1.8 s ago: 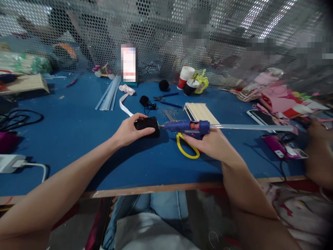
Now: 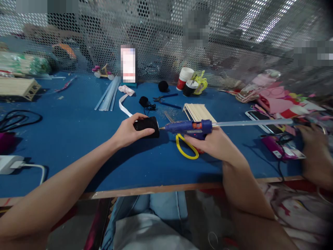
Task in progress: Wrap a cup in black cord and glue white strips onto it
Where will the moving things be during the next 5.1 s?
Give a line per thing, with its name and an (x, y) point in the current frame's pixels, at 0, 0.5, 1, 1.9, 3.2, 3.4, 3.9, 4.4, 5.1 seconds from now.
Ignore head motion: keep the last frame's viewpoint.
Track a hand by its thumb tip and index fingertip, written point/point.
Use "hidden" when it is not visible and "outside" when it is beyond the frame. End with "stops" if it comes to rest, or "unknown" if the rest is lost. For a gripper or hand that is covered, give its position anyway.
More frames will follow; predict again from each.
cup wrapped in black cord: (148, 126) (149, 127) (151, 130) (152, 132) (153, 135) (153, 135) (149, 122) (158, 122) (152, 123)
blue hot glue gun: (191, 128) (206, 105) (205, 107) (205, 114) stops
black cord strand: (151, 108) (151, 108) (151, 108) (162, 117) (159, 117) (159, 117) (165, 111) (150, 111) (150, 111)
left hand: (154, 131)/(148, 121) (155, 133)/(150, 121) (157, 140)/(152, 116) (158, 140)/(153, 125) (159, 141)/(155, 130) (159, 141)/(155, 129) (145, 115)/(147, 117) (146, 118)/(145, 108) (151, 127)/(148, 125)
right hand: (185, 137)/(185, 135) (204, 107)/(209, 116) (179, 115)/(180, 115) (162, 115)/(161, 113) (160, 115)/(159, 114) (159, 116)/(158, 115) (165, 110)/(166, 105) (159, 127)/(157, 118) (159, 121)/(157, 117)

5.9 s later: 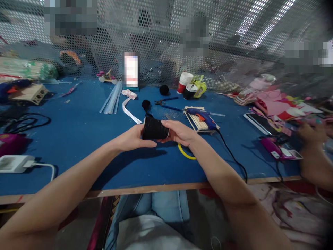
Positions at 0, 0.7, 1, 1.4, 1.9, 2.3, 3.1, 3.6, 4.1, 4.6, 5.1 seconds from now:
cup wrapped in black cord: (155, 128) (156, 130) (162, 112) (152, 119) (155, 128) (157, 132) (152, 122) (151, 122) (152, 124) (152, 125) (153, 127)
black cord strand: (154, 113) (154, 113) (154, 113) (154, 113) (154, 113) (154, 113) (167, 117) (163, 120) (164, 124) stops
left hand: (157, 146)/(163, 132) (143, 118)/(161, 132) (149, 119)/(137, 100) (157, 129)/(150, 118) (155, 139)/(155, 117) (155, 140)/(159, 120) (155, 130)/(149, 117) (155, 130)/(152, 115) (156, 131)/(152, 117) (156, 131)/(153, 119) (157, 134)/(154, 120)
right hand: (160, 121)/(158, 128) (162, 119)/(158, 128) (168, 115)/(165, 112) (155, 134)/(155, 130) (159, 128)/(168, 125) (161, 127)/(164, 129) (170, 118)/(169, 117) (162, 128)/(163, 129) (164, 126)/(163, 129) stops

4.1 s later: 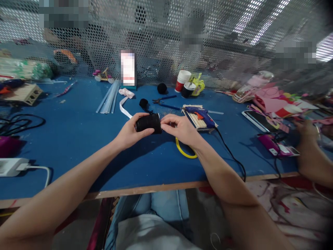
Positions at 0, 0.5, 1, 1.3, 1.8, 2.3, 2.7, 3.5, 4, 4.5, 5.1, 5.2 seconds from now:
black cord strand: (161, 123) (161, 123) (161, 124) (162, 124) (162, 125) (161, 125) (162, 124) (162, 124) (161, 123) (162, 124) (151, 111) (151, 111)
left hand: (153, 130)/(150, 116) (154, 130)/(150, 118) (155, 134)/(152, 120) (155, 133)/(152, 120) (155, 134)/(152, 120) (155, 135)/(153, 121) (155, 136)/(153, 121) (156, 135)/(153, 122) (156, 134)/(153, 122) (155, 133)/(152, 121) (151, 128)/(149, 117) (152, 128)/(148, 117)
right hand: (162, 125)/(161, 128) (162, 126)/(161, 128) (162, 127)/(162, 129) (163, 125)/(160, 128) (162, 127)/(162, 130) (162, 128)/(163, 132) (163, 125)/(162, 130) (163, 126)/(161, 129) (162, 127)/(160, 129) (163, 125)/(162, 129) (202, 118)/(205, 122) (201, 119)/(204, 122)

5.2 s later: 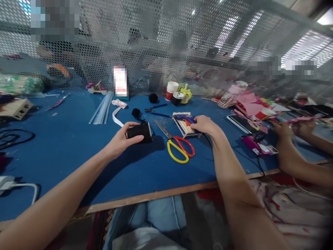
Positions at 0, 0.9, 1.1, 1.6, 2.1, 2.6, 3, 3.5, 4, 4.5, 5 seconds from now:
blue hot glue gun: (188, 120) (177, 132) (177, 133) (177, 134) (178, 134) (181, 130) stops
left hand: (143, 136)/(140, 126) (138, 129)/(134, 125) (139, 129)/(134, 125) (139, 129)/(134, 124) (139, 131)/(135, 124) (140, 134)/(136, 124) (142, 138)/(138, 125) (141, 139)/(138, 124) (141, 139)/(138, 125) (141, 142)/(139, 129) (141, 144)/(140, 130)
right hand: (190, 126)/(193, 128) (170, 140)/(170, 139) (171, 142)/(169, 141) (175, 141)/(169, 140) (176, 141)/(169, 140) (176, 139)/(173, 137) (176, 139)/(171, 135) (177, 136)/(173, 134) (178, 138)/(173, 137) (180, 135)/(173, 135) (182, 135)/(174, 135)

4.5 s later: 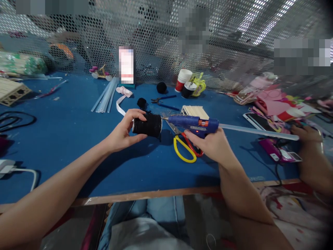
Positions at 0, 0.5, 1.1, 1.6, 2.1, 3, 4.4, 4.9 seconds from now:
blue hot glue gun: (195, 124) (195, 124) (198, 125) (195, 126) (195, 128) (211, 101) (191, 125) (191, 127)
left hand: (145, 137)/(144, 121) (146, 138)/(145, 123) (145, 136)/(143, 120) (145, 135)/(143, 119) (145, 133)/(141, 118) (142, 119)/(141, 113) (142, 120)/(142, 116) (142, 121)/(143, 116)
right hand: (192, 132)/(183, 131) (193, 132)/(183, 131) (190, 134)/(186, 131) (189, 136)/(184, 132) (189, 137)/(182, 134) (206, 104)/(211, 113) (182, 135)/(188, 139) (182, 136)/(186, 140)

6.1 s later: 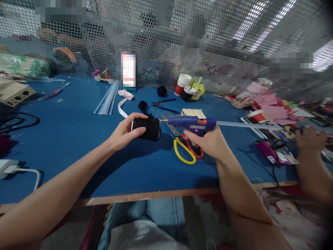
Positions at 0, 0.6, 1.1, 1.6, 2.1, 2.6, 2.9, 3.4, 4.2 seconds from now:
cup wrapped in black cord: (147, 128) (147, 127) (151, 130) (151, 131) (150, 137) (150, 135) (150, 135) (152, 138) (153, 140)
blue hot glue gun: (194, 124) (210, 110) (197, 113) (201, 119) stops
black cord strand: (149, 115) (149, 115) (149, 115) (149, 115) (166, 135) (169, 133) (168, 134) (166, 131) (165, 130)
left hand: (146, 128)/(146, 120) (145, 123)/(146, 120) (150, 133)/(151, 120) (150, 131)/(153, 125) (152, 135)/(153, 129) (151, 128)/(152, 129) (151, 127)/(151, 130) (153, 132)/(154, 131) (154, 137)/(156, 132)
right hand: (184, 132)/(195, 143) (200, 119)/(201, 118) (198, 115)/(203, 123) (173, 135)/(165, 128) (171, 134)/(171, 136) (176, 132)/(175, 136) (175, 132)/(174, 136) (170, 126)/(170, 131) (168, 129)/(167, 132)

